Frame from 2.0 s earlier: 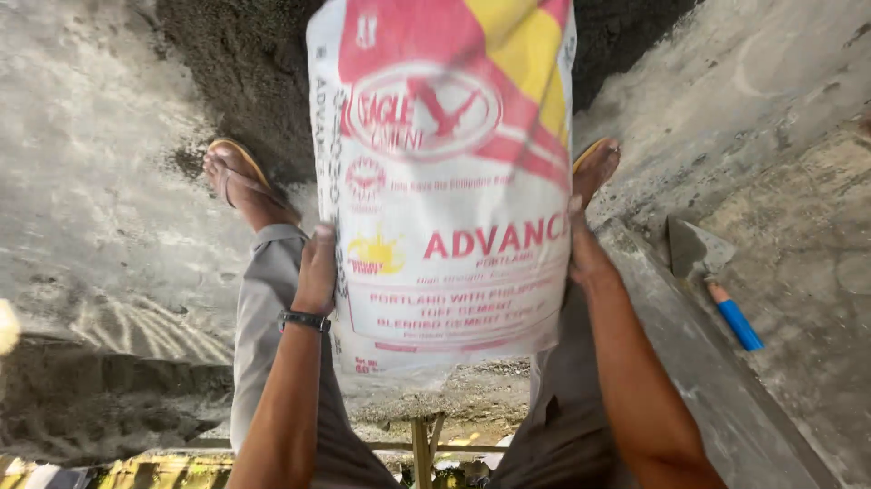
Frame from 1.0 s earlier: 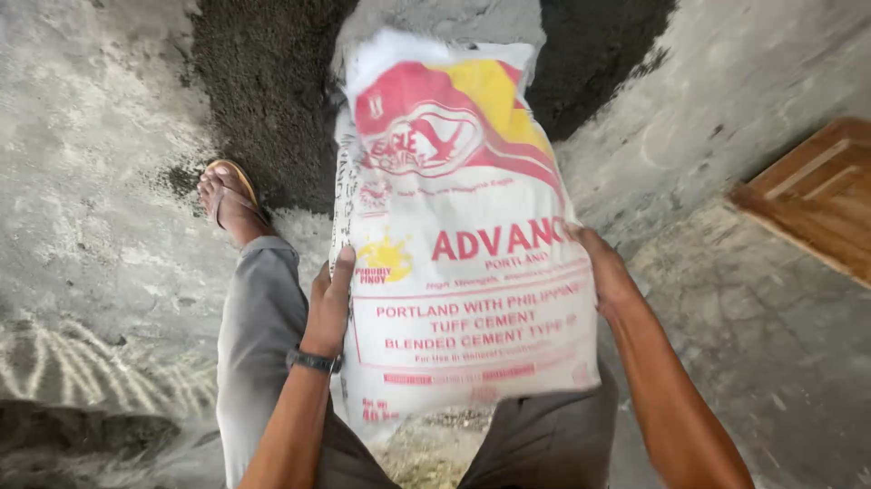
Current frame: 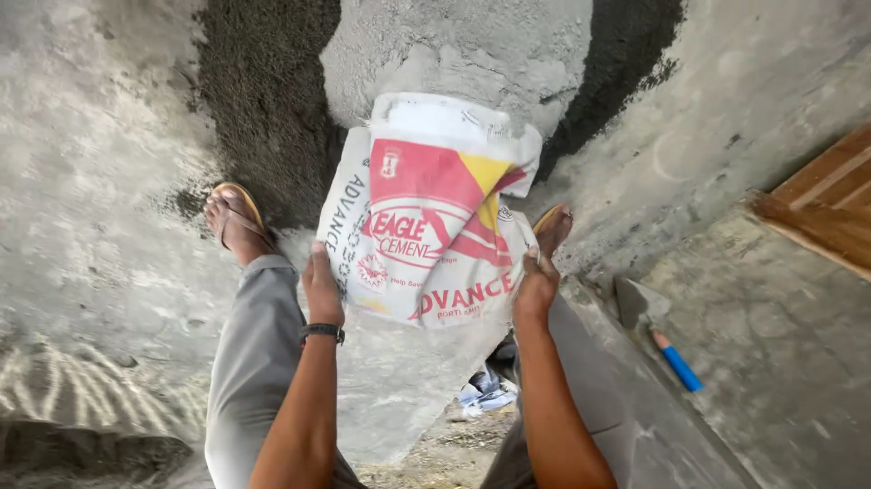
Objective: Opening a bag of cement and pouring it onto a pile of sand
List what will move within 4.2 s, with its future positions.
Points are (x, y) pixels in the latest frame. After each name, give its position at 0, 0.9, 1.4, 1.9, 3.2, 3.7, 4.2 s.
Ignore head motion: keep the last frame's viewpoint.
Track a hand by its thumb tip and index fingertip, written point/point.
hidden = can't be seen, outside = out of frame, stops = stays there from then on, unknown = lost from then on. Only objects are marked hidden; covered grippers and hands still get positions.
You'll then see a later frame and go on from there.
white, red and yellow cement bag: (429, 217) (435, 223) (459, 113) (437, 226) (428, 250) (416, 178) (409, 201)
left hand: (320, 240)/(327, 232) (337, 262)/(340, 256) (333, 152)/(320, 163) (316, 271)/(311, 261) (372, 285)/(342, 268) (329, 197)/(278, 159) (323, 211)/(332, 214)
right hand: (527, 248)/(526, 238) (533, 261)/(527, 254) (583, 187)/(586, 182) (543, 291)/(540, 276) (490, 275)/(487, 274) (527, 176)/(525, 174) (468, 242)/(470, 229)

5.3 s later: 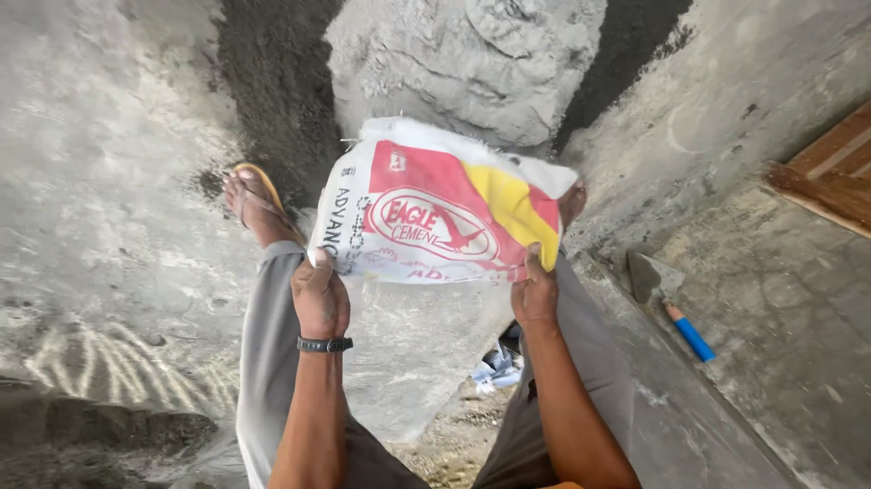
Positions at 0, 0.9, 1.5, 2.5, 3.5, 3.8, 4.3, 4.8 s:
white, red and yellow cement bag: (438, 206) (439, 210) (431, 229) (421, 232) (419, 239) (421, 241) (425, 238) (449, 257)
left hand: (325, 263)/(335, 258) (308, 228)/(316, 247) (352, 213)/(339, 231) (320, 233)/(317, 225) (330, 195)/(299, 197) (326, 192)/(321, 191) (334, 192)/(318, 193) (356, 208)/(335, 219)
right hand: (533, 245)/(542, 234) (559, 203)/(558, 184) (533, 228)/(528, 207) (514, 223)/(514, 210) (522, 233)/(518, 233) (521, 232)/(518, 235) (526, 219)/(523, 220) (573, 267)/(565, 273)

